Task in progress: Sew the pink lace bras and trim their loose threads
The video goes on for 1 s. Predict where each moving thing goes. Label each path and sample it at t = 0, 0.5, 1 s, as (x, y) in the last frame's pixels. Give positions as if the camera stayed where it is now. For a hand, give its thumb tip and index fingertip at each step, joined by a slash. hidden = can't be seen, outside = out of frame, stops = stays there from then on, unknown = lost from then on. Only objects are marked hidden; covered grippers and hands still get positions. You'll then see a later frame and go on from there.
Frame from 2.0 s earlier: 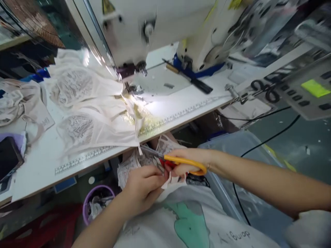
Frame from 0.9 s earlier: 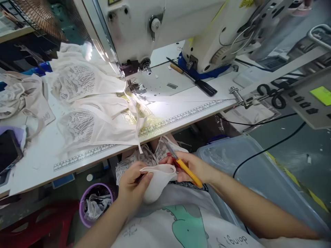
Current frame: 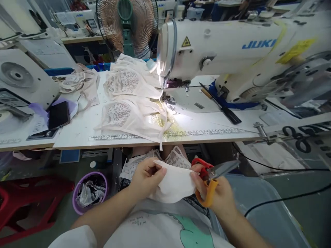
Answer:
scissors with yellow and red handles: (211, 178) (187, 187) (193, 184)
left hand: (165, 170)/(161, 176) (175, 185)/(176, 186) (170, 174)/(164, 175)
right hand: (190, 175)/(192, 178) (179, 185)/(185, 188) (179, 182)/(186, 183)

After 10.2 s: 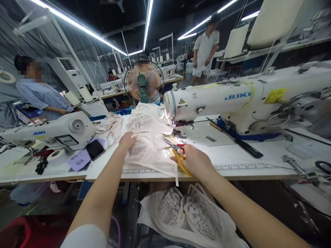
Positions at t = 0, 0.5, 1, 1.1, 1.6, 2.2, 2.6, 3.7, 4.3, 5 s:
scissors with yellow and red handles: (177, 150) (207, 204) outside outside (231, 223) (223, 219) (213, 223) (221, 216) (212, 224) (214, 215)
pale pink lace bra: (147, 153) (138, 194) outside outside outside outside outside (186, 242) outside outside
pale pink lace bra: (147, 125) (148, 136) (148, 155) stops
pale pink lace bra: hidden (148, 116) (146, 129) stops
left hand: (137, 134)/(136, 132) (106, 175)/(105, 174) (180, 219)/(186, 214) (197, 224)/(204, 229) (197, 229)/(183, 236) (193, 231)/(179, 239) (186, 221)/(189, 223) (185, 228)/(188, 233) (194, 241)/outside outside
right hand: (178, 159)/(185, 156) (187, 214)/(197, 208) outside outside (231, 243)/(243, 241) (227, 247)/(241, 224) (196, 234)/(204, 237) (212, 233)/(214, 228) (210, 239)/(208, 234) (210, 230)/(212, 228)

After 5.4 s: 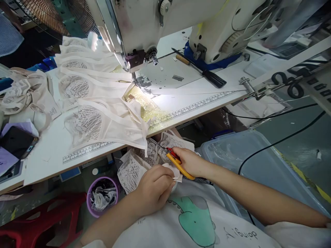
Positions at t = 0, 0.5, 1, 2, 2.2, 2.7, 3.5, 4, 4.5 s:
scissors with yellow and red handles: (173, 157) (188, 164) (186, 163) (178, 171) (176, 173) (171, 168) (190, 163) (199, 163) (199, 162)
pale pink lace bra: (168, 176) (165, 176) (166, 174) (161, 179) (163, 184) (149, 181) (162, 175) (165, 173) (166, 173)
left hand: (171, 182)/(176, 187) (162, 166)/(161, 173) (163, 166)/(160, 164) (158, 183)/(163, 168) (163, 175)/(163, 182) (152, 168)/(153, 176) (164, 160)/(167, 167) (166, 156)/(164, 167) (166, 155)/(160, 169)
right hand: (175, 166)/(176, 162) (178, 174)/(178, 162) (174, 164)/(183, 163) (173, 174)/(174, 170) (171, 177)/(170, 171) (159, 174)/(164, 168) (195, 182)/(192, 172) (200, 184)/(208, 170) (196, 175)/(211, 168)

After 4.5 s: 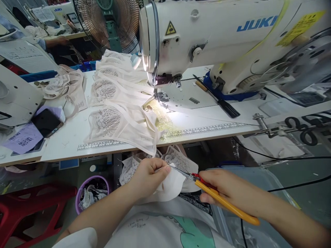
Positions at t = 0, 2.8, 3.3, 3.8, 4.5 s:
scissors with yellow and red handles: (202, 184) (197, 174) (196, 210) (198, 178) (186, 162)
pale pink lace bra: (122, 125) (106, 172) (155, 199) (153, 202) (155, 196)
pale pink lace bra: (119, 92) (120, 110) (121, 124) stops
pale pink lace bra: (119, 72) (119, 86) (123, 94) stops
right hand: (196, 197)/(214, 193) (175, 172)/(182, 170) (186, 218)/(194, 213) (199, 194)/(206, 187) (180, 178)/(184, 174)

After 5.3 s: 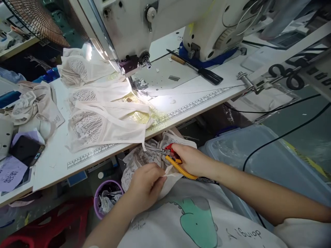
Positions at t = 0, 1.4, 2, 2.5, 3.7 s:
scissors with yellow and red handles: (170, 157) (187, 159) (188, 164) (192, 162) (188, 162)
pale pink lace bra: (164, 179) (170, 175) (169, 174) (165, 171) (159, 176)
left hand: (163, 176)/(166, 181) (163, 168)/(165, 166) (162, 163)/(161, 165) (149, 163)/(147, 155) (165, 163)/(160, 168)
right hand: (173, 165)/(174, 160) (171, 163)/(184, 163) (176, 164)/(187, 165) (179, 162)/(185, 165) (175, 175)/(178, 168)

